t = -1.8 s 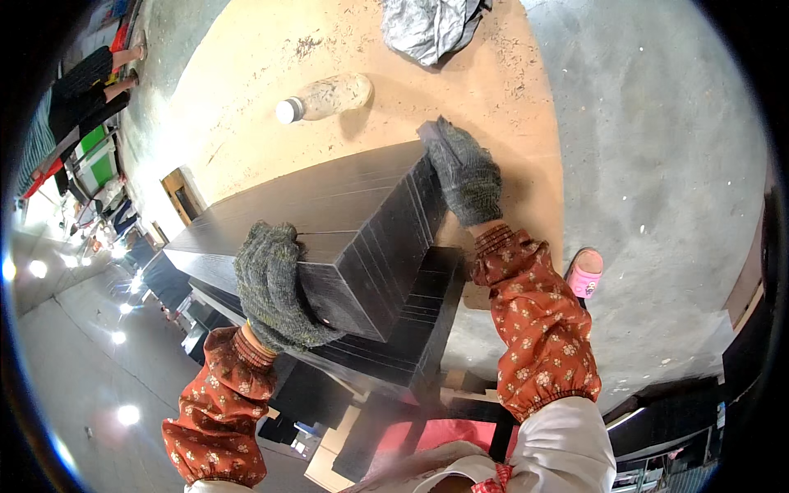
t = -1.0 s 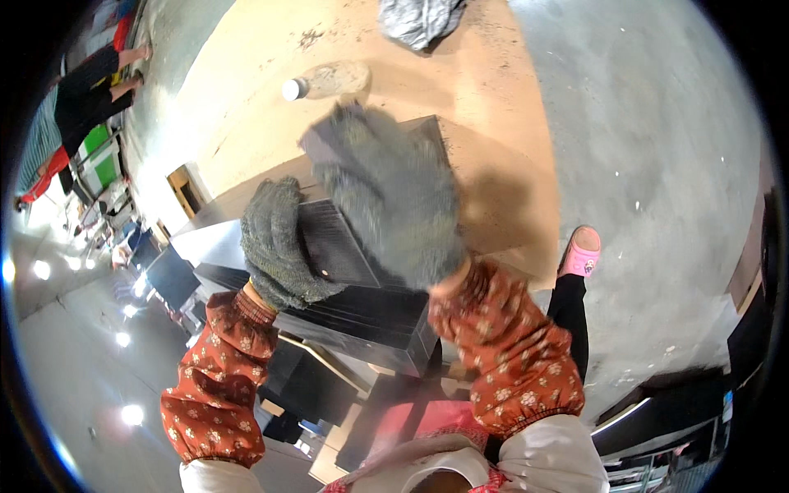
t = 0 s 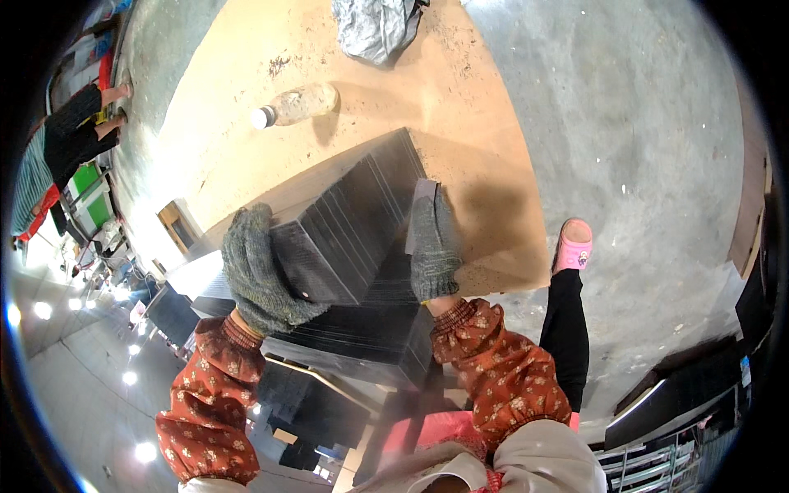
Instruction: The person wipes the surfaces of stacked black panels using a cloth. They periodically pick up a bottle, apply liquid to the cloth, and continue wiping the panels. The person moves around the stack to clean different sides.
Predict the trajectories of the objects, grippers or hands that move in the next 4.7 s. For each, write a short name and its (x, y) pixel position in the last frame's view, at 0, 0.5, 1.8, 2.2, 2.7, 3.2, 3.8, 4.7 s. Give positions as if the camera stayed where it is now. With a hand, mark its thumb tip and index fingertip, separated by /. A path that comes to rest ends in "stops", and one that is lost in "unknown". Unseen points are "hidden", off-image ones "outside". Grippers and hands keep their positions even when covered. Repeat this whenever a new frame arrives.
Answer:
gray sanding block: (422, 203) (433, 171) (414, 224) (416, 235) (419, 239) (380, 288) (405, 228) (408, 137)
left hand: (328, 287)/(263, 217) (332, 279)/(263, 210) (335, 280)/(267, 204) (337, 278)/(272, 205) (347, 275)/(285, 198) (336, 276)/(271, 208) (333, 281)/(268, 209) (329, 275)/(285, 209)
right hand: (435, 193)/(420, 191) (440, 174)/(430, 169) (384, 252)/(417, 223) (387, 267)/(412, 230) (398, 256)/(422, 236) (366, 296)/(395, 255) (396, 235)/(414, 211) (414, 157)/(403, 129)

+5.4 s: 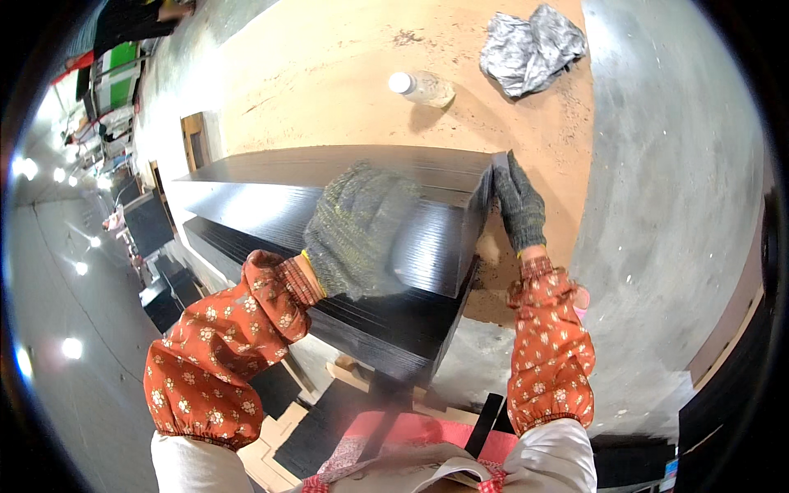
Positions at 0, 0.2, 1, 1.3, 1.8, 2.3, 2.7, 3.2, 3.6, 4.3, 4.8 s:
gray sanding block: (499, 166) (501, 158) (426, 137) (472, 160) (460, 132) (450, 133) (476, 132) (420, 107) (383, 131) (333, 168) (302, 177)
crumpled gray cloth: (531, 52) (531, 52) (531, 52) (531, 52) (531, 52) (531, 52) (531, 52) (531, 52) (531, 52) (531, 52) (522, 5)
left hand: (406, 258)/(414, 184) (416, 258)/(420, 179) (369, 229)/(356, 141) (354, 223)/(344, 125) (338, 148)/(339, 55) (326, 134)/(330, 35) (345, 131)/(350, 18) (231, 188)/(213, 172) (272, 224)/(254, 213) (381, 242)/(371, 218) (451, 245)/(450, 218)
right hand: (500, 170)/(508, 157) (504, 168)/(509, 147) (438, 170)/(432, 126) (472, 175)/(476, 144) (470, 168)/(465, 142) (453, 173)/(439, 158) (483, 161)/(467, 150) (431, 156)/(389, 104) (313, 200)/(290, 175) outside (534, 18)/outside

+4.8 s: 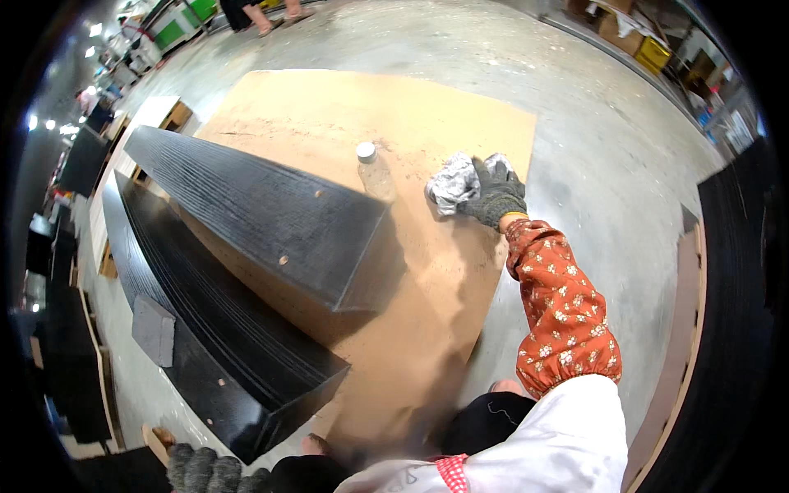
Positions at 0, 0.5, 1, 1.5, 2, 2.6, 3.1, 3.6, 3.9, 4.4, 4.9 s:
crumpled gray cloth: (461, 184) (350, 99) (327, 154) (336, 144) (375, 162) (383, 271) (392, 294) (374, 314) (379, 330) (379, 327) (391, 308)
clear plastic bottle with white cap: (375, 174) (375, 174) (375, 174) (375, 174) (362, 254) (349, 364) (311, 359) (323, 344) stops
left hand: (254, 464)/(248, 457) (394, 470)/(393, 454) (402, 455)/(405, 428) (422, 268)/(385, 229) (395, 194)/(369, 185) (363, 347)/(356, 328) (340, 350)/(294, 338) (403, 351)/(365, 323) (393, 340)/(365, 323) (406, 353)/(364, 324) (365, 336)/(310, 338)
right hand: (466, 204)/(477, 164) (385, 100)/(381, 74) (355, 153)/(359, 143) (357, 147)/(364, 144) (405, 174)/(404, 163) (405, 291)/(403, 275) (416, 303)/(407, 293) (397, 275)/(402, 242) (394, 312)/(393, 262) (398, 320)/(389, 294) (392, 312)/(397, 281)

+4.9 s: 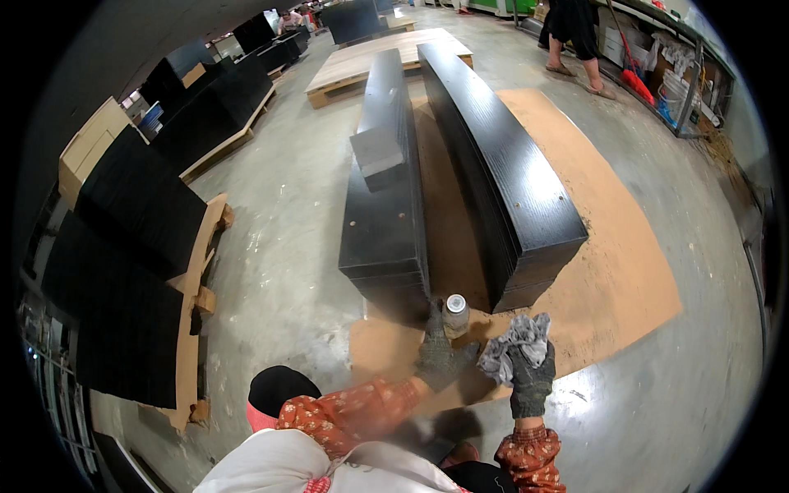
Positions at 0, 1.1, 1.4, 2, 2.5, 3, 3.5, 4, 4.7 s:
crumpled gray cloth: (514, 345) (507, 358) (506, 361) (483, 364) (501, 341) (573, 241) (565, 256) (538, 298) (513, 268)
clear plastic bottle with white cap: (455, 317) (473, 354) (470, 355) (468, 338) (460, 337) (435, 331) stops
left hand: (474, 343)/(443, 302) (452, 376)/(464, 348) (449, 370)/(456, 346) (459, 348)/(476, 337) (459, 356)/(471, 327) (427, 352)/(432, 333) (542, 200)/(557, 178) (540, 208)/(562, 199) (536, 211)/(552, 188)
right hand: (511, 349)/(532, 335) (530, 356)/(516, 342) (529, 352)/(511, 337) (497, 358)/(478, 353) (502, 351)/(516, 336) (561, 245)/(597, 229) (556, 261)/(580, 240) (532, 295)/(556, 284) (500, 297)/(513, 273)

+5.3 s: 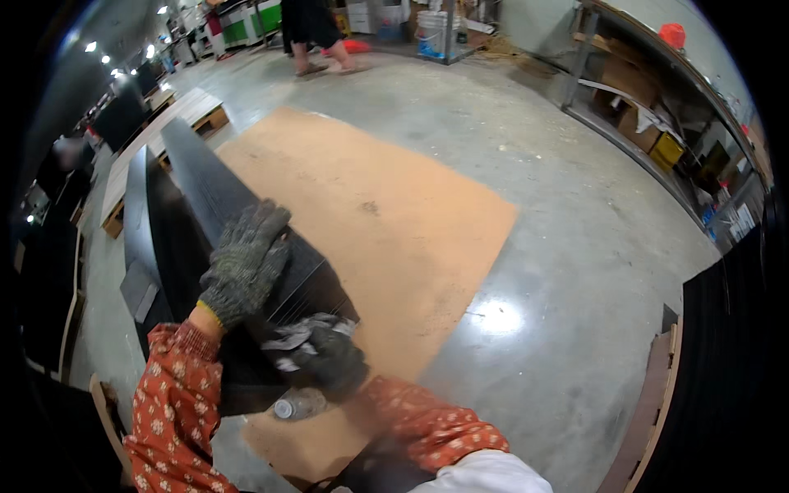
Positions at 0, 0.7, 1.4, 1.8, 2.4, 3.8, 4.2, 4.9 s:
crumpled gray cloth: (302, 339) (283, 331) (338, 337) (365, 362) (356, 380) (362, 311) (354, 303) (362, 310)
clear plastic bottle with white cap: (301, 403) (301, 403) (301, 403) (301, 403) (301, 386) (291, 419) (299, 406) (299, 406)
left hand: (294, 254)/(298, 221) (276, 253)/(279, 214) (263, 255)/(283, 236) (277, 406)/(247, 368) (319, 396)/(304, 383) (302, 451)/(290, 426) (215, 269)/(231, 228) (277, 230)/(290, 204)
right hand: (307, 363)/(299, 344) (288, 366)/(276, 346) (332, 356)/(331, 330) (365, 369)/(368, 353) (365, 396)/(361, 373) (362, 308)/(371, 304) (367, 322)/(359, 307) (348, 324)/(359, 311)

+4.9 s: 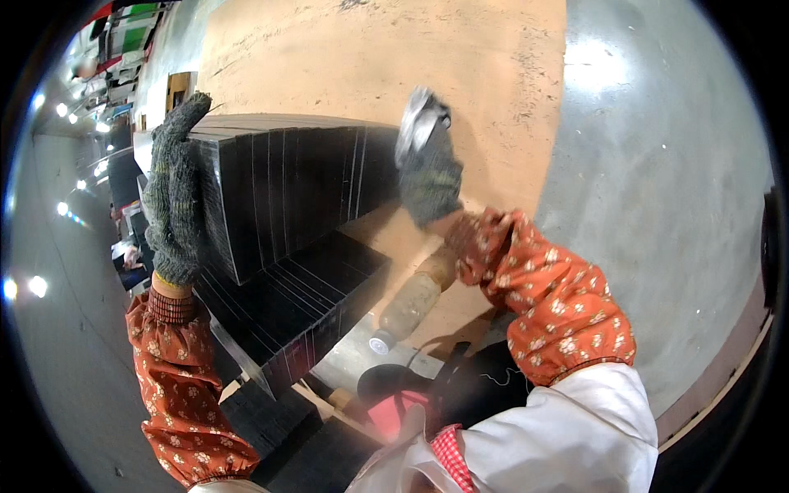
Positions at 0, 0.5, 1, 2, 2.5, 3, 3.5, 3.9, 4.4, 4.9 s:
crumpled gray cloth: (420, 123) (403, 122) (396, 212) (400, 213) (410, 208) (372, 206) (420, 276) (452, 244) (474, 238) (459, 265)
clear plastic bottle with white cap: (407, 309) (407, 309) (407, 309) (407, 309) (407, 309) (407, 309) (407, 309) (407, 309) (389, 291) (384, 323)
left hand: (192, 154)/(193, 105) (180, 185)/(175, 134) (201, 172)/(196, 127) (187, 185)/(180, 142) (195, 181)/(186, 141) (183, 179)/(174, 138) (165, 185)/(151, 146) (422, 355)/(380, 340) (427, 285)/(395, 265) (395, 319)/(380, 288)
right hand: (415, 149)/(417, 126) (414, 139)/(416, 113) (394, 192)/(398, 182) (391, 213)/(395, 184) (398, 199)/(400, 167) (376, 230)/(367, 192) (433, 271)/(426, 249) (466, 249)/(455, 206) (492, 242)/(478, 205) (462, 272)/(444, 234)

